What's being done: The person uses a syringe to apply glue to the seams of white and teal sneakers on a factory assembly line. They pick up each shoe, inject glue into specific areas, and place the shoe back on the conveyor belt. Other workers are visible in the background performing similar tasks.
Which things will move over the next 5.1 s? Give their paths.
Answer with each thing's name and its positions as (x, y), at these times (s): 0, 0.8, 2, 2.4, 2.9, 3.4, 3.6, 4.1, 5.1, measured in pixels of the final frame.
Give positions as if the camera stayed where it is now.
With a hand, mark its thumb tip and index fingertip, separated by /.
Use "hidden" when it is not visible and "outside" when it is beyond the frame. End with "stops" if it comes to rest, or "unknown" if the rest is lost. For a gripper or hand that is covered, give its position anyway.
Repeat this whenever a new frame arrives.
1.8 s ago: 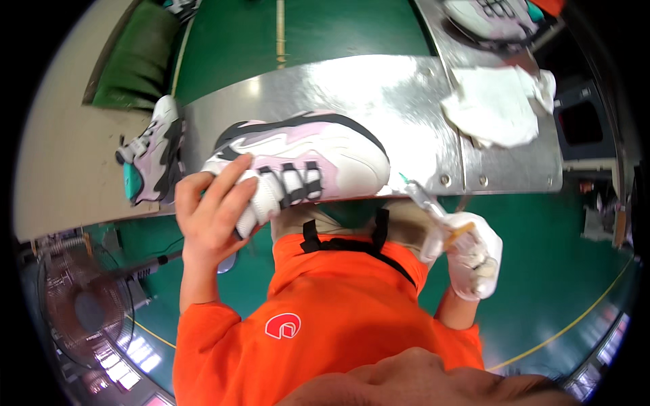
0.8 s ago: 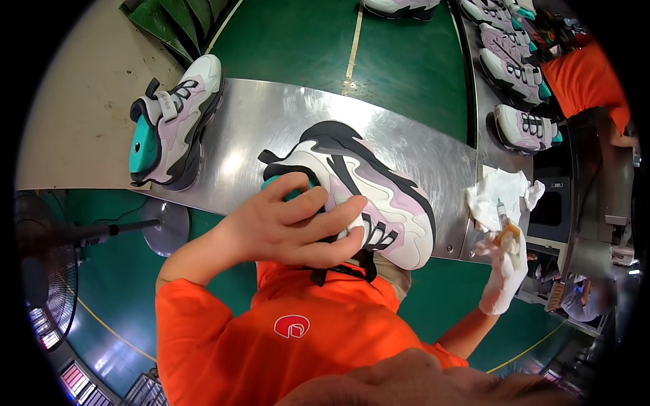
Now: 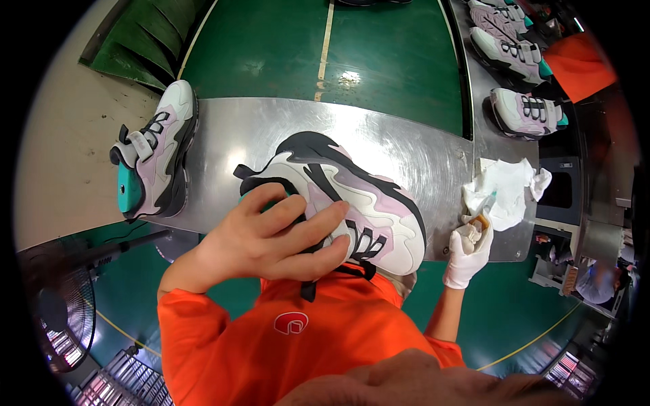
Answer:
glue syringe with teal tip: (484, 213) (485, 229) (481, 227) (483, 220) (468, 216) (507, 189) (480, 213) (483, 222) (427, 236)
white, pink and black sneaker: (345, 203) (336, 199) outside outside outside outside outside outside hidden
white, pink and black sneaker: (508, 56) (508, 56) (508, 56) (508, 56) (531, 74) (275, 147) (326, 178) (354, 191) (309, 219)
left hand: (317, 239)/(334, 240) (322, 233)/(341, 235) outside (483, 37)/(471, 29) (501, 56)/(502, 67) (253, 196)/(263, 184) (350, 239)/(358, 229) (341, 162)/(365, 91) (271, 239)/(276, 233)
right hand: (454, 232)/(481, 213) (484, 255)/(483, 223) (447, 240)/(469, 230) (439, 241)/(477, 225) (429, 231)/(455, 218) (458, 209)/(496, 188) (446, 216)/(478, 201) (462, 235)/(489, 212) (497, 308)/(436, 237)

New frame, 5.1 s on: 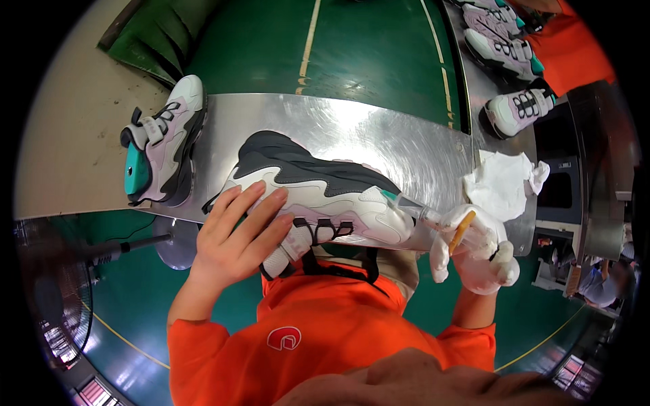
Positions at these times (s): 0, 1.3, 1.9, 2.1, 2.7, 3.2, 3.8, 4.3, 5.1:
glue syringe with teal tip: (431, 216) (443, 237) (449, 245) (441, 247) (416, 226) (449, 220) (456, 217) (461, 247) (429, 242)
white, pink and black sneaker: (315, 201) (329, 206) (326, 205) (328, 201) (355, 171) (342, 186) (326, 215) stops
left hand: (276, 225)/(282, 217) (285, 248)/(277, 223) (290, 248)/(281, 223) (289, 245)/(284, 216) (301, 204)/(311, 145) (286, 228)/(294, 171) (301, 263)/(303, 242) (301, 265)/(304, 243) (299, 260)/(306, 235)
right hand: (507, 283)/(440, 220) (491, 298)/(461, 270) (501, 311)/(449, 252) (458, 335)/(438, 259) (392, 304)/(412, 251) (410, 289)/(441, 235) (414, 255)/(451, 219) (467, 303)/(455, 244) (417, 324)/(428, 255)

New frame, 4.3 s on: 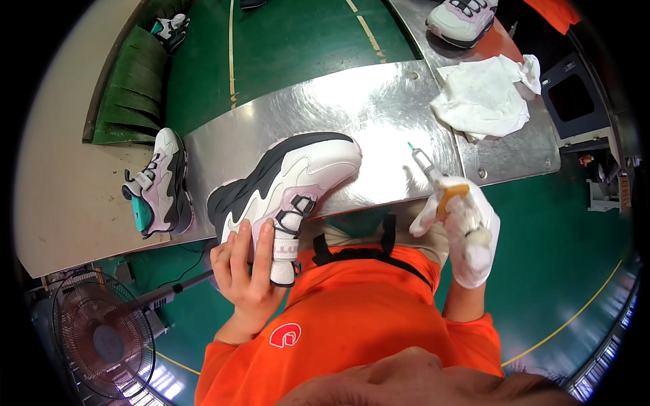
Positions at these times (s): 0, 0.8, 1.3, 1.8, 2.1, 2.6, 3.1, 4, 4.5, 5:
glue syringe with teal tip: (435, 178) (388, 183) (377, 160) (367, 158) (373, 156) (396, 75) (412, 86) (488, 101) (421, 68) (413, 65)
white, pink and black sneaker: (284, 195) (286, 191) (283, 164) (275, 145) (271, 133) (274, 200) (280, 222) (288, 161) (279, 153) (278, 156)
left hand: (281, 248)/(264, 225) (276, 243)/(260, 217) (251, 221)/(240, 165) (240, 187)/(239, 128) (254, 103)/(280, 88) (339, 177)/(330, 131) (330, 189)/(317, 153) (307, 97)/(311, 35) (303, 98)/(317, 34) (306, 103)/(316, 36)
right hand: (461, 246)/(436, 177) (405, 286)/(391, 199) (394, 261)/(379, 182) (382, 244)/(366, 178) (388, 236)/(376, 172) (347, 112)/(386, 74) (366, 123)/(403, 81) (570, 173)/(504, 102) (601, 211)/(497, 100) (598, 237)/(497, 146)

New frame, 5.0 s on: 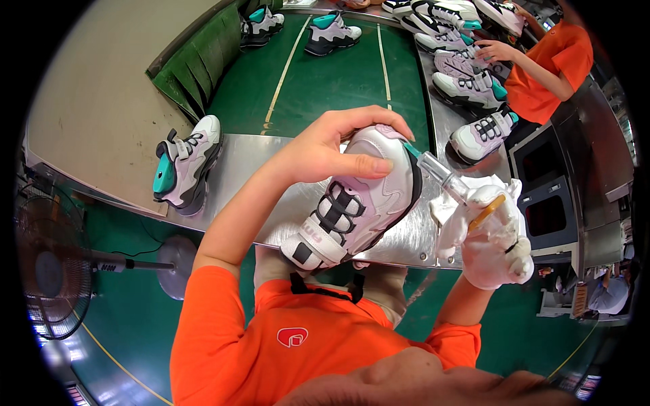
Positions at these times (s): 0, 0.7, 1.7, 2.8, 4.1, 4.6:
glue syringe with teal tip: (452, 183) (408, 160) (386, 189) (481, 132) (497, 220) (498, 262)
white, pink and black sneaker: (332, 35) (332, 35) (332, 35) (332, 35) (332, 35) (317, 37)
white, pink and black sneaker: (355, 198) (336, 178) (318, 183) (377, 209) (346, 149) (352, 44)
left hand: (386, 175)/(401, 135) (340, 132)/(348, 101) (290, 109)/(298, 99) (416, 196)/(422, 111) (344, 134)/(338, 108) (324, 24)/(304, 10)
right hand: (521, 274)/(476, 231) (470, 256)/(419, 170) (429, 244)/(398, 195) (424, 182)/(474, 137) (469, 227)/(499, 214) (467, 262)/(496, 262)

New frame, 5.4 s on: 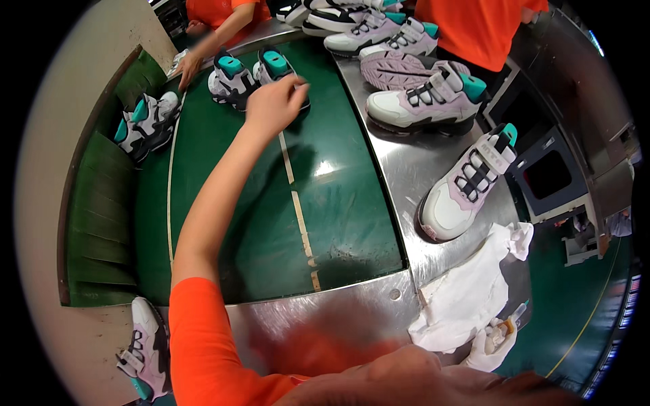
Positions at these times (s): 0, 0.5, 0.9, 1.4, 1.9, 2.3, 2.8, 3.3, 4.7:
glue syringe with teal tip: (515, 316) (512, 321) hidden hidden hidden (540, 289) (536, 289) (530, 306) (457, 340)
white, pink and black sneaker: (278, 75) (260, 82) stops
white, pink and black sneaker: (362, 35) (375, 28) (375, 32) (378, 33) (377, 35) (376, 35) (325, 10) (231, 397) outside
white, pink and black sneaker: (467, 186) (467, 186) (467, 186) (467, 186) (464, 186) (473, 200) stops
white, pink and black sneaker: (424, 104) (424, 104) (424, 104) (424, 104) (448, 134) (453, 147) stops
sneaker with pink and black sole: (401, 72) (401, 72) (401, 72) (401, 72) (431, 72) (426, 106) stops
white, pink and black sneaker: (403, 43) (403, 43) (403, 43) (403, 43) (410, 60) (405, 71) stops
left hand: (307, 91)/(298, 85) (359, 43)/(346, 36) (379, 50)/(353, 33) (374, 50)/(360, 38) (373, 60)/(366, 51) (367, 71)/(357, 54) (320, 77)/(311, 51) (248, 362)/(265, 332) outside
right hand: (480, 333)/(510, 320) (480, 328)/(507, 323) (476, 316)/(503, 309) (478, 309)/(505, 302) (484, 307)/(512, 296) (502, 308)/(532, 291) (506, 295)/(534, 286) (506, 300)/(530, 292) (423, 370)/(449, 335)

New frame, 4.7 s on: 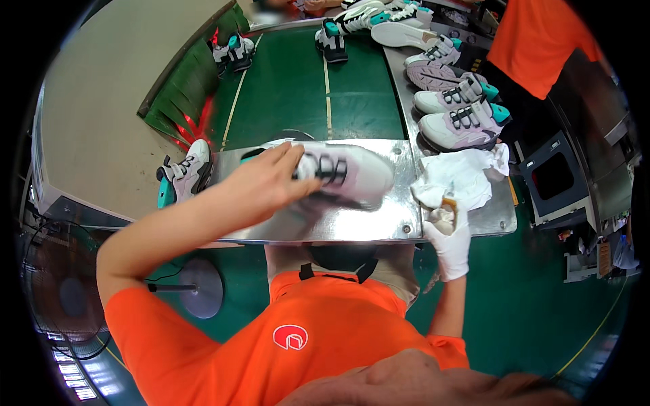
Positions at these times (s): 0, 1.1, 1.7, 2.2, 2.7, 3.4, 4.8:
glue syringe with teal tip: (448, 201) (440, 214) (377, 203) (394, 215) (404, 219) (405, 221) (376, 228)
white, pink and black sneaker: (330, 175) (305, 201) (306, 203) (311, 205) (315, 211) (316, 211) (338, 170)
left hand: (281, 189)/(316, 180) (276, 223)/(285, 211) (278, 229)/(284, 219) (275, 229)/(283, 219) (281, 238)/(289, 225) (286, 236)/(292, 226) (306, 185)/(323, 152)
right hand: (423, 224)/(442, 200) (436, 232)/(439, 211) (441, 226)/(395, 209) (455, 241)/(415, 222) (459, 258)/(418, 230) (451, 261)/(415, 236) (358, 282)/(370, 241)

